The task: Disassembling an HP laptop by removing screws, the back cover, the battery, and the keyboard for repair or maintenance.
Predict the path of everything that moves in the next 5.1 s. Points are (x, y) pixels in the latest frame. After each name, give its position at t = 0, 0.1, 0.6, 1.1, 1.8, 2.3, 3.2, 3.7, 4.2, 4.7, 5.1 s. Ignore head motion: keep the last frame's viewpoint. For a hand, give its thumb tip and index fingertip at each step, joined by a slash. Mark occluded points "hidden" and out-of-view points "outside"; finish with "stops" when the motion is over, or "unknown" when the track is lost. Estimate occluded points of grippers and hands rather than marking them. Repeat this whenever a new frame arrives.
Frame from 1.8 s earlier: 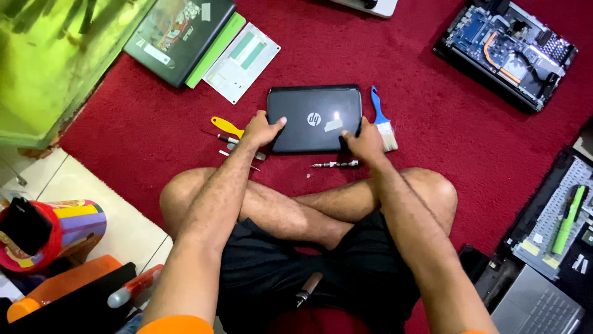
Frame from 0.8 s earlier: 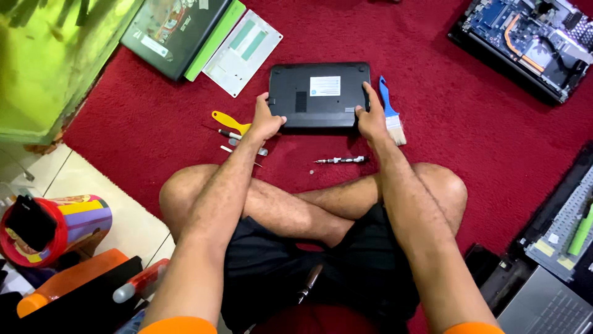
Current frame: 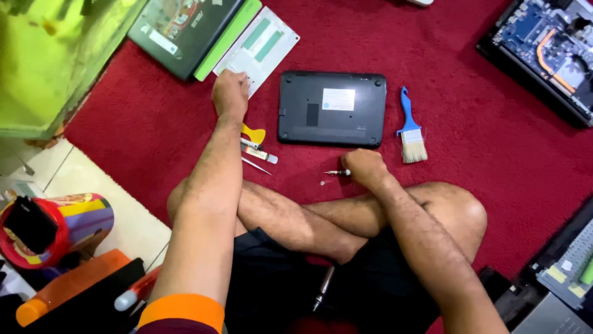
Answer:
black and silver screwdriver: (347, 173) (347, 171) (336, 131) (318, 137) (318, 129) (304, 127) (271, 134) hidden hidden hidden hidden
left hand: (248, 78)/(239, 77) (253, 78)/(245, 77) (263, 58)/(267, 68) (290, 132)/(293, 127) (294, 128)/(296, 126) (288, 131)/(290, 128) (277, 134)/(291, 131) (276, 130)/(290, 127) (274, 119)/(280, 120) (253, 83)/(255, 85) (257, 83)/(259, 84)
right hand: (355, 170)/(352, 168) (354, 180)/(356, 168) (342, 140)/(334, 126) (332, 137)/(331, 128) (338, 127)/(336, 122) (319, 123)/(319, 118) (287, 126)/(291, 127) (289, 131)/(276, 133) (275, 128)/(274, 125) (290, 129)/(286, 127) (286, 131)/(265, 116)

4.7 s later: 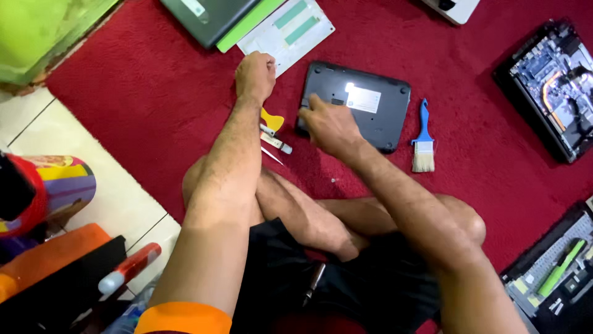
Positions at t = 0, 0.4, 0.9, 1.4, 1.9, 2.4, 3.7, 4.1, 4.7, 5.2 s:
black and silver screwdriver: hidden hidden hidden hidden hidden hidden (362, 118) (404, 132) (400, 144) (406, 142)
left hand: (274, 66)/(275, 68) (277, 66)/(278, 68) (292, 36)/(296, 45) (298, 88)/(293, 92) (303, 82)/(307, 82) (301, 80)/(304, 79) (316, 97)/(320, 94) (368, 128)/(370, 125) (382, 152)/(384, 146) (389, 146)/(387, 143)
right hand: (313, 122)/(308, 119) (308, 123)/(289, 103) (304, 112)/(309, 118) (313, 118)/(311, 114) (308, 125)/(299, 110) (310, 123)/(310, 118) (359, 118)/(363, 114) (410, 138)/(414, 131) (408, 144)/(416, 146) (415, 144)/(420, 141)

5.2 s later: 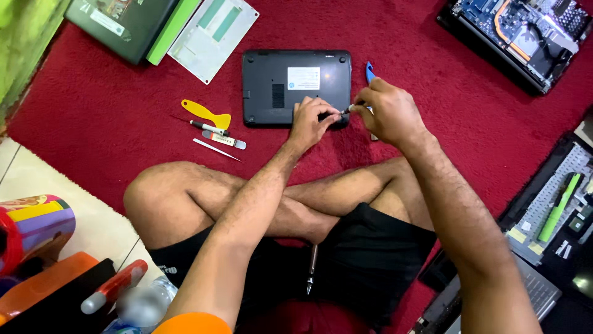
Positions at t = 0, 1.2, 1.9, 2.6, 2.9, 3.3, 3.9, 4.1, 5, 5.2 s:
black and silver screwdriver: (352, 109) (351, 113) (349, 111) (345, 113) (346, 112) (347, 111) (349, 109) (349, 109) (346, 114) (318, 129)
left hand: (340, 118)/(339, 115) (342, 132)/(343, 114) (345, 132)/(344, 109) (345, 121)/(346, 112) (343, 125)/(343, 106) (344, 117)/(348, 115) (264, 128)/(255, 94) (269, 122)/(256, 85) (272, 113)/(252, 72) (267, 105)/(240, 85)
right hand: (357, 109)/(360, 105) (352, 112)/(358, 109) (349, 114)/(350, 106) (357, 117)/(352, 107) (350, 109)/(352, 107) (358, 108)/(353, 100) (347, 110)/(345, 100) (352, 110)/(350, 94) (353, 115)/(351, 110) (327, 133)/(322, 125)

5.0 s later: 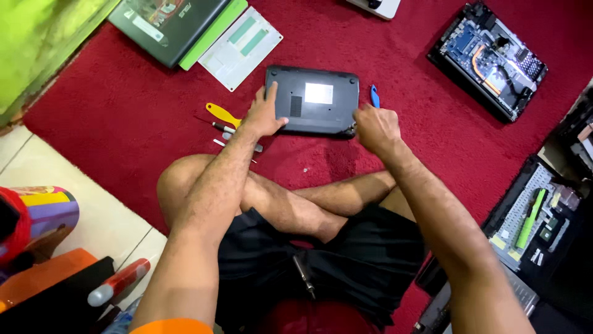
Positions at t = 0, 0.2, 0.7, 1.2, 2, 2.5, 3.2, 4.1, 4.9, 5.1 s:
black HP laptop: (311, 101) (312, 101) (309, 103) (324, 85) (328, 82) (343, 32) stops
black and silver screwdriver: (355, 125) (332, 135) (321, 144) stops
dark ASUS laptop with stickers: (167, 20) (167, 20) (167, 20) (167, 20) (167, 20) (167, 20) (167, 20) outside outside (234, 4)
left hand: (287, 121)/(273, 84) (281, 116)/(257, 96) (281, 99)/(258, 100) (264, 76)/(279, 71) (284, 78)/(272, 77) (284, 86)/(279, 76) (282, 89)/(281, 83) (166, 50)/(163, 60) (179, 44)/(178, 49) (208, 52)/(200, 46)
right hand: (361, 126)/(360, 122) (341, 138)/(336, 131) (340, 118)/(356, 107) (402, 88)/(386, 71) (358, 97)/(358, 98) (375, 46)/(379, 46) (338, 86)/(361, 54) (322, 142)/(324, 118) (324, 135)/(326, 113) (336, 108)/(342, 87)

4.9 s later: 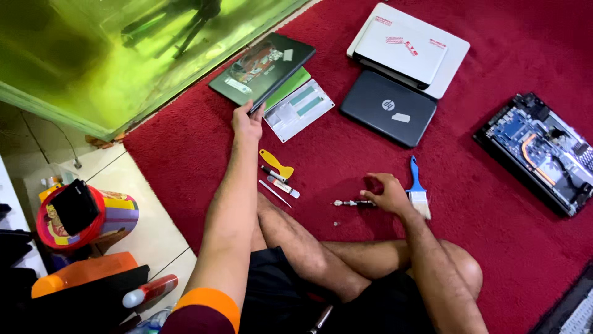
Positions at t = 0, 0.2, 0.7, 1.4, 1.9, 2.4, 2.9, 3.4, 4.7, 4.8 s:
black and silver screwdriver: (355, 203) (355, 203) (355, 203) (355, 203) (349, 212) (361, 214) stops
dark ASUS laptop with stickers: (261, 71) (300, 79) (380, 145) (348, 150) (350, 158) (353, 160) stops
small silver cover panel: hidden hidden (257, 77) (257, 77) (257, 77) (257, 77) (268, 88) (285, 100) (304, 110) (304, 110)
long black laptop battery: hidden hidden hidden (336, 173) (343, 182) stops
left hand: (252, 100)/(250, 104) (273, 110)/(267, 105) (308, 131)/(317, 135) (304, 144)/(302, 141) (311, 161)/(306, 157) (286, 122)/(282, 120) (274, 104)/(268, 93) (291, 116)/(274, 84) (316, 166)/(304, 147) (317, 167)/(305, 147)
right hand: (360, 193)/(364, 173) (374, 170)/(382, 153) (406, 175)/(424, 156) (360, 199)/(357, 193) (352, 218)/(356, 211) (363, 197)/(369, 198) (361, 190)/(369, 195) (360, 187)/(372, 195) (385, 183)/(400, 172) (386, 183)/(401, 171)

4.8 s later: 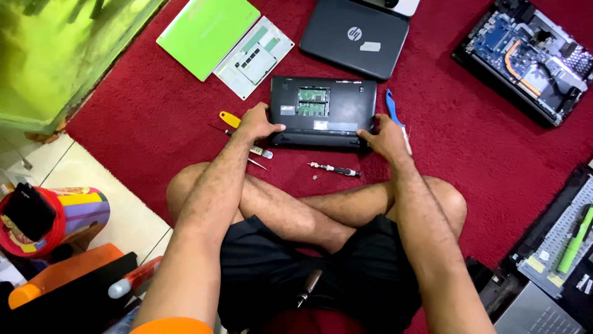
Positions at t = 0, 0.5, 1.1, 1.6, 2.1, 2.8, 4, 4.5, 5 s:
black and silver screwdriver: (335, 170) (335, 170) (335, 170) (335, 170) (335, 170) (331, 169) (347, 104) (338, 97) (332, 98)
long black laptop battery: (319, 139) (319, 141) (323, 148) (300, 104) (207, 95) (213, 101) stops
left hand: (283, 128)/(267, 107) (286, 131)/(267, 107) (301, 157)/(299, 136) (277, 107)/(283, 100) (209, 105)/(219, 105) (263, 98)/(254, 86) (292, 145)/(273, 92) stops
right hand: (359, 131)/(375, 116) (356, 134)/(376, 118) (345, 156)/(353, 144) (350, 127)/(359, 110) (352, 133)/(358, 120) (344, 167)/(345, 166) (353, 104)/(354, 103) (341, 96)/(345, 96) (335, 95)/(340, 96)

